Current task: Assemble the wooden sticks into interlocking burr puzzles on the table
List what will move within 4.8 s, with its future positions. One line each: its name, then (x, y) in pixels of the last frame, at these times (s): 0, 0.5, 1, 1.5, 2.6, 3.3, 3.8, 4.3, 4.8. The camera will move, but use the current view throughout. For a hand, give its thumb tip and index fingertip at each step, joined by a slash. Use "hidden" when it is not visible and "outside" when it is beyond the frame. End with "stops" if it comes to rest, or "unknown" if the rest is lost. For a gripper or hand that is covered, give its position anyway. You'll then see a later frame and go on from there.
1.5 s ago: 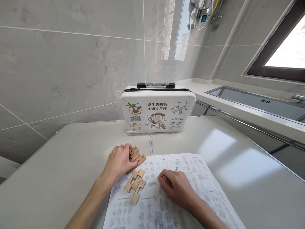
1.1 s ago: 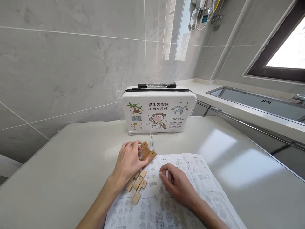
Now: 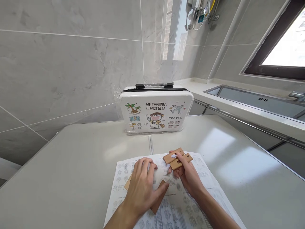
dark slotted wooden slat: (160, 197) (163, 189) (159, 177) (149, 170) (155, 176) (149, 180) (143, 171) (142, 172) (148, 171)
dark slotted wooden slat: (173, 156) (172, 157) (172, 158) (169, 160) (174, 181) (168, 192) (161, 185) (154, 185) (161, 175)
dark slotted wooden slat: (182, 162) (180, 162) (183, 161) (181, 163) (181, 204) (178, 219) (177, 200) (169, 198) (169, 187)
left hand: (165, 182)/(159, 172) (165, 190)/(163, 191) (163, 180)/(165, 182) (153, 169)/(155, 171) (156, 173)/(161, 180) (161, 181)/(155, 191) (149, 171)/(146, 182) (149, 171)/(148, 183) (153, 170)/(151, 182)
right hand: (176, 152)/(170, 152) (176, 152)/(169, 153) (176, 153)/(170, 155) (173, 155)/(168, 157) (164, 184)/(170, 195) (170, 226)/(183, 222) (165, 183)/(167, 189) (164, 198)/(165, 191) (167, 183)/(157, 178)

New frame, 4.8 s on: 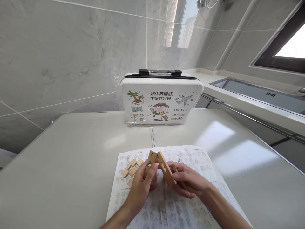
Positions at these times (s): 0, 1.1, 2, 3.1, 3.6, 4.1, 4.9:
dark slotted wooden slat: (151, 163) (162, 169) (161, 170) (161, 161) stops
dark slotted wooden slat: (165, 169) (168, 159) (168, 163) (169, 153) (160, 163) (161, 163) (162, 164)
dark slotted wooden slat: (173, 180) (184, 175) (186, 178) (187, 169) (180, 176) (182, 176) (183, 177)
left hand: (156, 163)/(153, 174) (165, 169)/(168, 175) (163, 169)/(169, 171) (160, 165)/(162, 174) (160, 166)/(165, 167) (161, 166)/(167, 164) (161, 166)/(166, 161)
right hand: (171, 176)/(160, 170) (172, 163)/(162, 156) (171, 161)/(163, 165) (175, 156)/(168, 151) (166, 166)/(162, 163) (169, 165)/(164, 163) (170, 166)/(164, 165)

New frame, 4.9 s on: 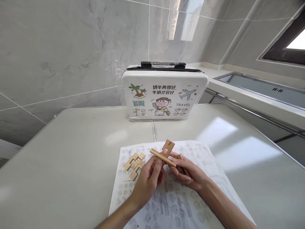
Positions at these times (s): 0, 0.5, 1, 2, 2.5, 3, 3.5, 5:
dark slotted wooden slat: (164, 154) (164, 155) (164, 156) (164, 156) (163, 155) (163, 155) (178, 173) (183, 186)
dark slotted wooden slat: (163, 158) (163, 159) (164, 160) (164, 160) (162, 159) (162, 159) (176, 175) (182, 187)
dark slotted wooden slat: (185, 170) (185, 171) (186, 172) (186, 173) (182, 165) (194, 157) (197, 151) (187, 181)
left hand: (163, 159)/(168, 155) (164, 160)/(169, 162) (164, 161)/(170, 161) (164, 161)/(170, 161) (162, 160)/(166, 169) (162, 160)/(163, 172) (175, 178)/(171, 189) (179, 190)/(179, 195)
right hand: (171, 159)/(166, 158) (171, 158)/(165, 157) (171, 160)/(166, 161) (172, 161)/(171, 167) (174, 149)/(173, 161) (189, 139)/(188, 149) (193, 138)/(191, 142) (179, 166)/(179, 171)

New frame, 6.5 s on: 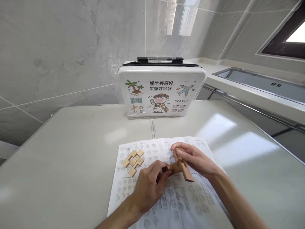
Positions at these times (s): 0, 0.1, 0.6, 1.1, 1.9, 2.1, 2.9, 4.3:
dark slotted wooden slat: (174, 168) (174, 167) (174, 170) (173, 168) (172, 168) (172, 168) (176, 168) (190, 133)
dark slotted wooden slat: (169, 169) (168, 169) (168, 168) (167, 167) (168, 167) (168, 167) (172, 169) (190, 133)
dark slotted wooden slat: (184, 167) (184, 166) (185, 169) (183, 169) (181, 169) (180, 170) (174, 176) (190, 134)
left hand: (169, 171)/(170, 173) (168, 170)/(170, 173) (169, 169)/(170, 173) (169, 167)/(170, 170) (170, 169)/(172, 172) (170, 169)/(172, 173) (170, 168)/(169, 172) (166, 163)/(168, 165)
right hand: (176, 151)/(172, 152) (176, 150)/(171, 153) (178, 155)/(172, 155) (177, 155)/(174, 154) (174, 152)/(169, 157) (173, 153)/(169, 158) (169, 160)/(168, 162) (196, 132)/(197, 136)

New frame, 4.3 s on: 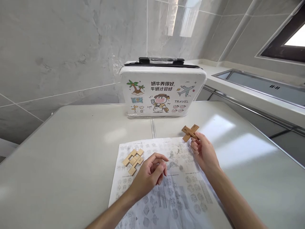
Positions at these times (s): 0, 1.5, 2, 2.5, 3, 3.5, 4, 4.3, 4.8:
dark slotted wooden slat: (190, 133) (196, 134) stops
pale notched wooden stick: (129, 158) (129, 158) (129, 158) hidden hidden hidden (146, 164) stops
pale notched wooden stick: (136, 157) (136, 157) (136, 157) (141, 160) (145, 163) (150, 167) (151, 161) (153, 164) (154, 166)
pale notched wooden stick: (136, 166) (136, 166) (138, 164) (140, 162) (148, 164) (156, 167) (156, 172) (159, 168) (161, 168)
left hand: (166, 163)/(168, 164) (169, 165)/(171, 167) (160, 165)/(165, 166) (147, 161)/(153, 151) (151, 156)/(157, 153) (165, 173)/(164, 155) (153, 187)/(154, 155) (158, 180)/(157, 158) (151, 181)/(150, 156)
right hand: (195, 132)/(196, 136) (190, 135)/(186, 137) (173, 144)/(170, 148) (173, 144)/(169, 149) (173, 146)/(169, 149) (172, 147)/(168, 150) (172, 147)/(168, 150) (172, 148)/(167, 151) (163, 166)/(161, 163)

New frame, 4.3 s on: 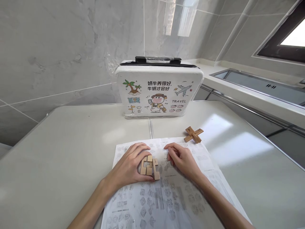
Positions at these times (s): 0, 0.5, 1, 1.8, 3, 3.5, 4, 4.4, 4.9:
pale notched wooden stick: (143, 165) (143, 164) (145, 154) (146, 151) (155, 160) (157, 164) (151, 153) (146, 150) (151, 154)
pale notched wooden stick: (149, 165) (151, 168) (151, 168) (151, 168) (151, 168) (151, 168) (151, 168) (151, 168) (164, 153)
pale notched wooden stick: (156, 169) (158, 170) (158, 169) (160, 157) (157, 160) (156, 159) (150, 150) (145, 146) (150, 150)
left hand: (155, 181)/(154, 159) (148, 183)/(147, 157) (153, 166)/(148, 145) (152, 160)/(148, 141) (161, 172)/(156, 150) (163, 178)/(159, 155) (158, 163)/(150, 146) (154, 154)/(145, 142) (159, 163)/(150, 145)
right hand: (169, 148)/(165, 152) (160, 167)/(158, 164) (157, 180)/(155, 169) (162, 164)/(162, 156) (159, 164)/(162, 159) (159, 162)/(162, 158) (159, 159)/(161, 152) (153, 183)/(151, 158) (167, 152)/(165, 147)

